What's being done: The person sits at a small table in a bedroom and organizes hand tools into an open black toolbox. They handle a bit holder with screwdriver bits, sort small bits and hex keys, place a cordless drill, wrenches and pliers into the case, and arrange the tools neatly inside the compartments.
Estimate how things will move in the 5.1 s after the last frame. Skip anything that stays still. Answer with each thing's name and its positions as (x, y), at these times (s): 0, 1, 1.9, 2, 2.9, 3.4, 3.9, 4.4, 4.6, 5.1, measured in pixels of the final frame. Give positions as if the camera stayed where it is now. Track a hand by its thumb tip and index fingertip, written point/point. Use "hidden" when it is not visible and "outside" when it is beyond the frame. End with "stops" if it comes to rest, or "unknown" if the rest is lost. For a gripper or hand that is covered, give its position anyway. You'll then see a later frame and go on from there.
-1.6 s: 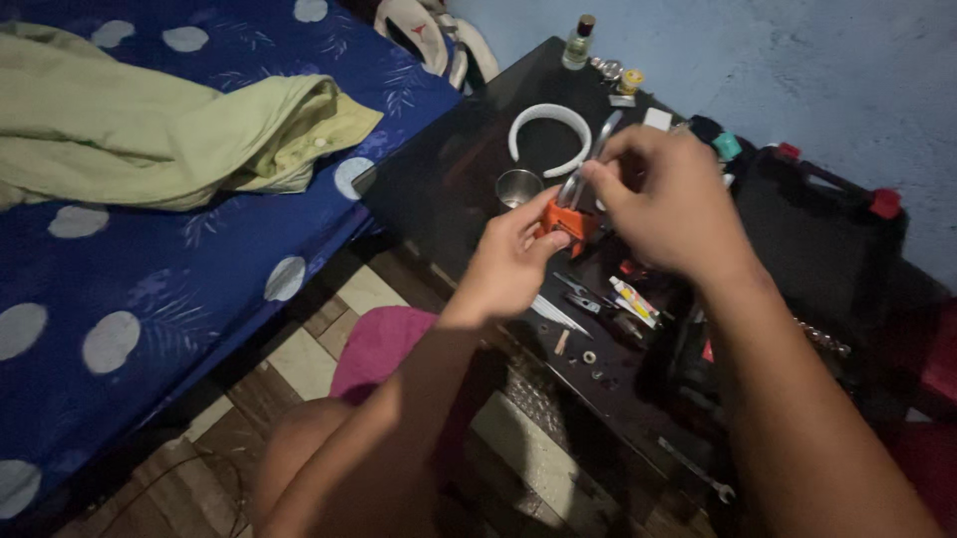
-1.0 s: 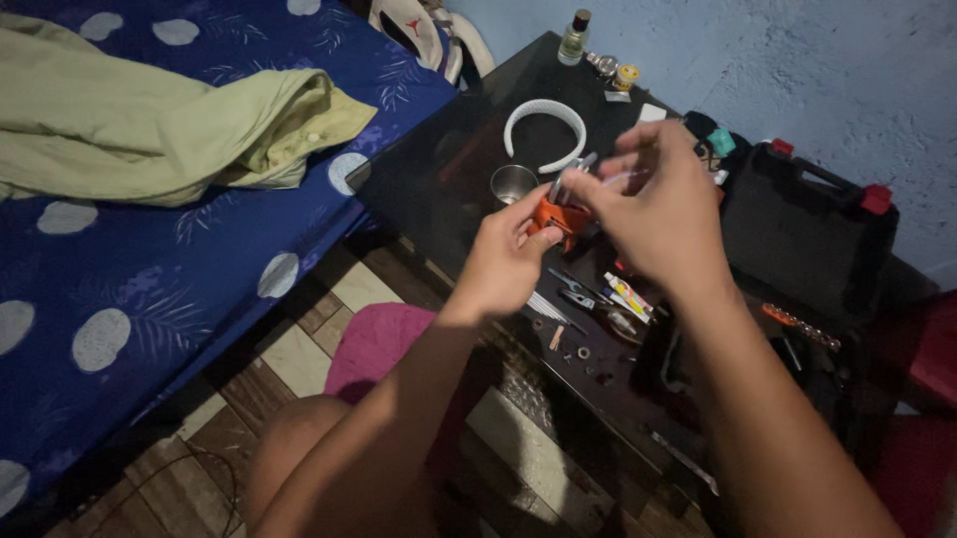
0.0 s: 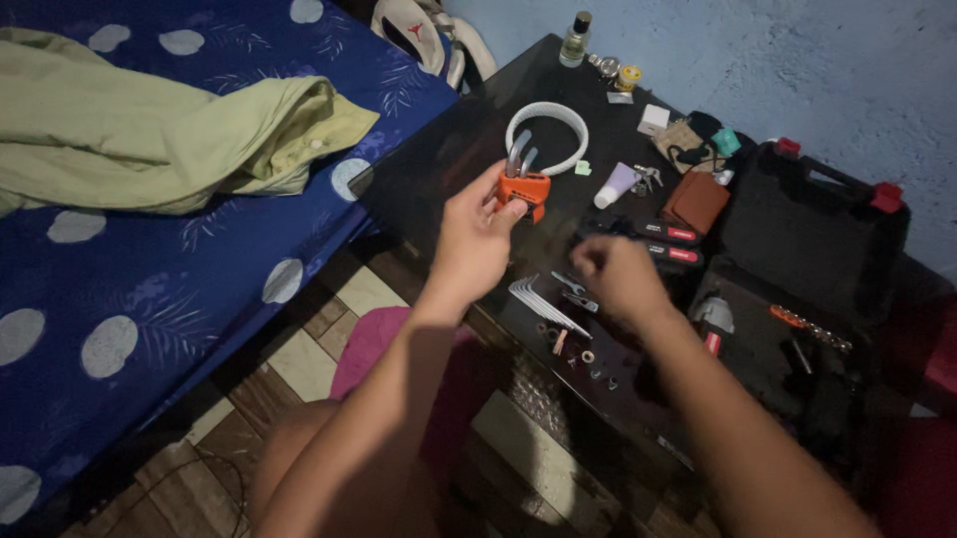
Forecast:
orange hex key holder with keys: (525, 190) (528, 199) (544, 211) (543, 213) (539, 206) (513, 184) (522, 191) (536, 202) stops
large silver hex key: hidden (594, 237) (583, 146) (578, 152) (554, 180) (524, 157) (533, 163) hidden hidden hidden
medium silver hex key: hidden hidden hidden hidden hidden hidden (541, 277) (584, 147) (578, 153) (558, 170)
left hand: (522, 206)/(521, 162) (527, 215)/(524, 173) (547, 228)/(545, 186) (547, 228)/(543, 184) (541, 219)/(538, 177) (513, 199)/(508, 159) (523, 205)/(517, 164) (538, 217)/(536, 176) stops
right hand: (579, 260)/(576, 250) (612, 213)/(608, 212) (584, 161)/(584, 152) (578, 170)/(580, 160) (590, 222)/(559, 177) (535, 302)/(542, 288) (543, 279)/(543, 277) (600, 129)/(600, 123) (596, 142)/(595, 137) (561, 191)/(576, 138)

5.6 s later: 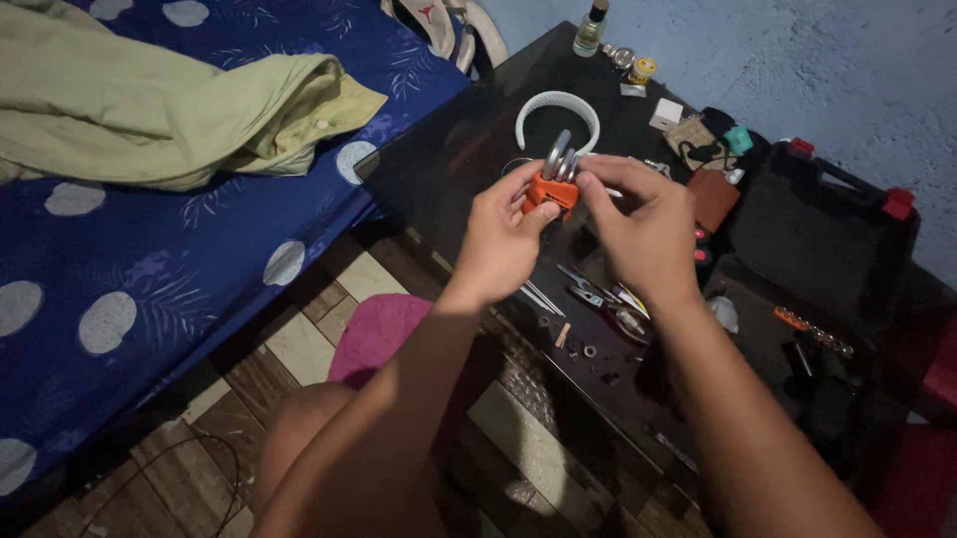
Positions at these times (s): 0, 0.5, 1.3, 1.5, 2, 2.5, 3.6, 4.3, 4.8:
orange hex key holder with keys: (553, 193) (545, 178) (524, 162) (526, 167) (536, 173) (544, 184) (551, 182) (540, 172) (506, 148)
medium silver hex key: (577, 169) (565, 156) (547, 138) (548, 141) (559, 148) hidden hidden hidden hidden
medium silver hex key: hidden (542, 288) (537, 276) (535, 276) (611, 171) (576, 144) (565, 154) (539, 183) hidden
left hand: (558, 209)/(559, 167) (543, 192)/(539, 149) (526, 177)/(517, 136) (528, 179)/(521, 138) (539, 194)/(531, 148) (558, 204)/(555, 158) (558, 206)/(562, 161) (544, 196)/(540, 154) (509, 168)/(495, 122)
right hand: (585, 180)/(580, 163) (584, 224)/(607, 163) (548, 296)/(547, 283) (547, 297)/(550, 286) (618, 176)/(622, 170) (576, 153)/(586, 141) (568, 154)/(573, 134) (578, 193)/(568, 169) (535, 289)/(546, 275)

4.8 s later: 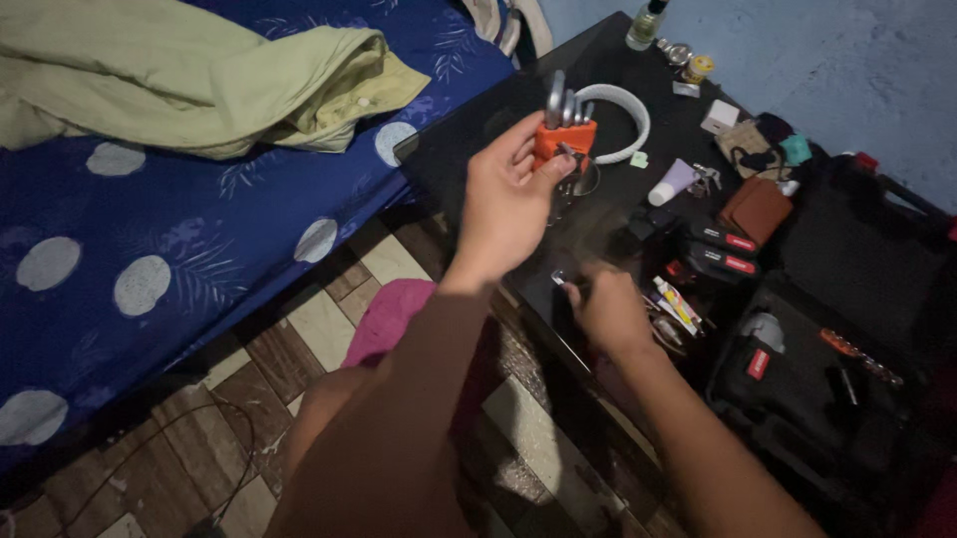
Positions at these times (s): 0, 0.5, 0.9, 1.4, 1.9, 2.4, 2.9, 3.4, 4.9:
orange hex key holder with keys: (565, 140) (571, 149) (589, 157) (601, 170) (602, 171) (597, 161) (589, 154) (578, 150) (591, 175)
small silver hex key: (564, 278) (628, 231) (682, 114) (659, 119) (645, 121) (605, 174) hidden hidden hidden
small silver hex key: hidden hidden (570, 287) (570, 287) (570, 287) (570, 287) (570, 287) (562, 281) (649, 147)
left hand: (567, 162)/(557, 112) (576, 170)/(567, 122) (592, 184)/(581, 129) (606, 195)/(601, 136) (606, 198)/(597, 140) (597, 186)/(589, 133) (593, 182)/(585, 130) (584, 179)/(569, 123) (600, 199)/(595, 144)
right hand: (568, 289)/(580, 276) (627, 217)/(626, 223) (719, 111)/(718, 113) (693, 114)/(695, 114) (679, 113)/(682, 107) (622, 183)/(623, 172) (623, 195)/(627, 178) (581, 293)/(577, 283) (624, 173)/(643, 127)

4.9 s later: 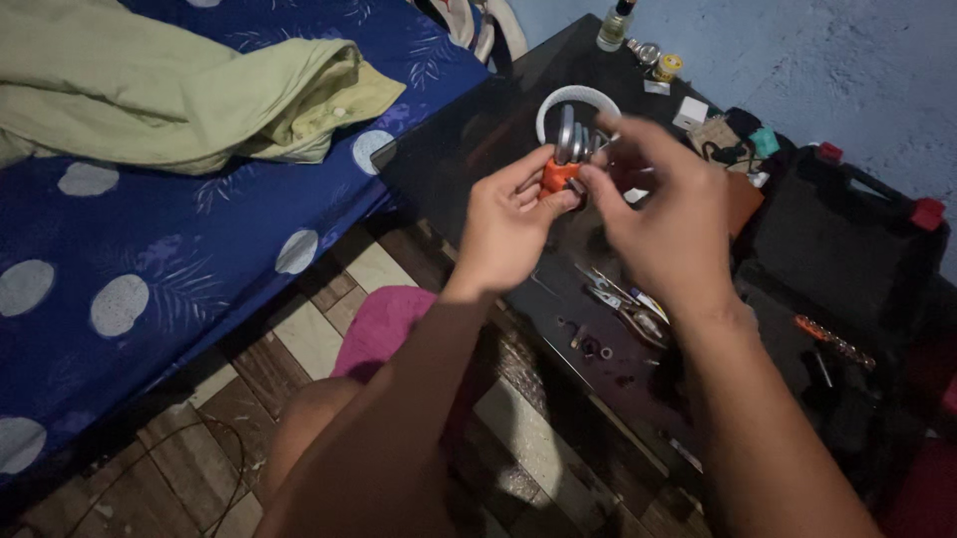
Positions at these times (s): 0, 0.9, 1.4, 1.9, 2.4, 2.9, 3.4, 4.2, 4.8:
orange hex key holder with keys: (562, 176) (567, 166) (550, 160) (556, 162) (568, 173) (571, 179) (573, 186) (587, 189) (582, 184)
small silver hex key: (601, 146) (577, 181) hidden hidden hidden hidden hidden hidden hidden
thin silver hex key: hidden hidden (548, 289) (548, 280) (620, 156) (608, 152) (605, 157) (603, 195) hidden
left hand: (572, 199)/(565, 146) (569, 192)/(565, 140) (555, 183)/(540, 134) (560, 187)/(545, 135) (567, 197)/(559, 141) (569, 202)/(568, 146) (580, 208)/(576, 156) stops
right hand: (588, 173)/(602, 128) (596, 203)/(594, 179) (556, 282)/(559, 271) (559, 294)/(563, 281) (637, 166)/(641, 153) (614, 168)/(627, 148) (605, 172)/(612, 159) (620, 201)/(618, 180) (613, 228)/(616, 204)

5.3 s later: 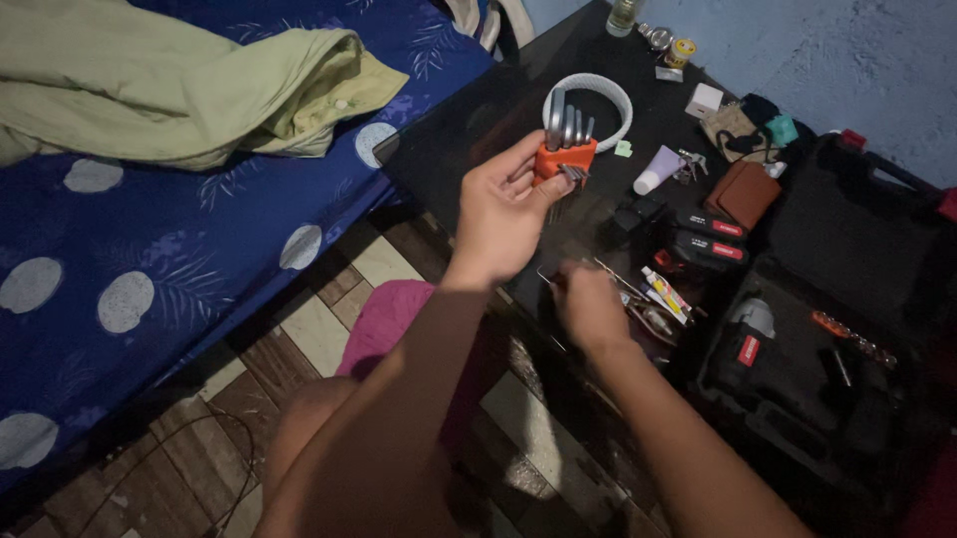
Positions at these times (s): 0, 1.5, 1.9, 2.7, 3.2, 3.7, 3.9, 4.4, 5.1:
orange hex key holder with keys: (565, 160) (581, 176) (576, 178) (587, 177) (603, 189) (610, 201) (610, 202) (601, 218) (591, 212)
thinnest silver hex key: (549, 279) (622, 162) (604, 169) (606, 190) hidden hidden hidden hidden hidden
left hand: (567, 184)/(557, 132) (582, 198)/(574, 145) (584, 198)/(581, 146) (584, 198)/(576, 146) (594, 209)/(592, 156) (600, 221)/(594, 167) (602, 221)/(598, 170) (602, 232)/(613, 186) (597, 225)/(609, 188)
right hand: (558, 289)/(565, 280) (621, 166)/(633, 122) (607, 176)/(619, 158) (621, 209)/(623, 178) (603, 210)/(619, 175) (633, 209)/(634, 195) (640, 210)/(637, 200) (634, 220)/(629, 152) (625, 217)/(634, 203)

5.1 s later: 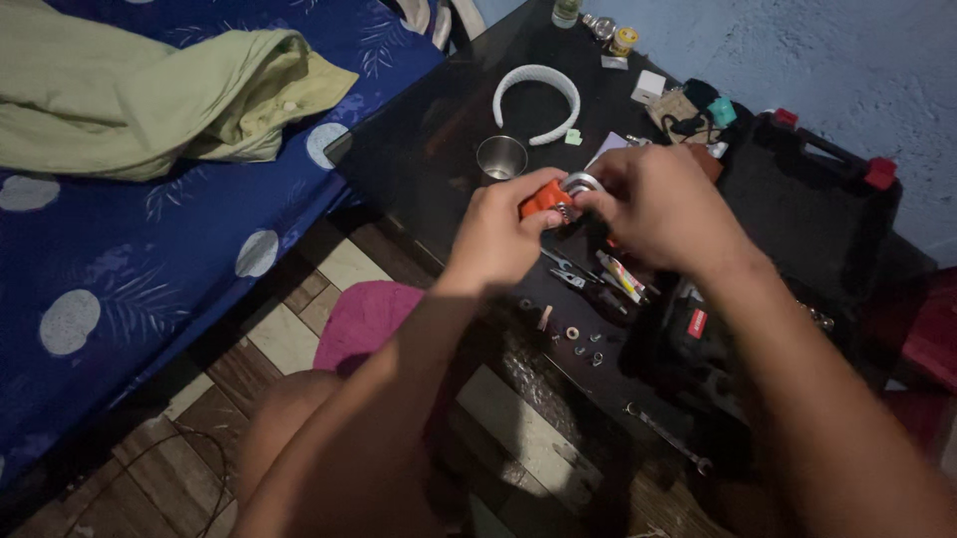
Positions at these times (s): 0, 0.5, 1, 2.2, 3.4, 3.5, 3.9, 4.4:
orange hex key holder with keys: (550, 202) (588, 218) (711, 199) (791, 297) (758, 315) (754, 316) (776, 307) (833, 238)
left hand: (556, 215)/(565, 177) (592, 234)/(599, 191) (711, 212)/(698, 171) (786, 271)/(771, 234) (736, 373)/(749, 316) (728, 379)/(751, 319) (724, 366)/(745, 315) (708, 245)/(699, 189)
right hand: (583, 206)/(591, 190) (617, 216)/(628, 212) (711, 277)/(708, 227) (815, 334)/(828, 323) (770, 348)/(780, 344) (771, 351)/(786, 349) (788, 344)/(806, 338) (867, 255)/(875, 238)

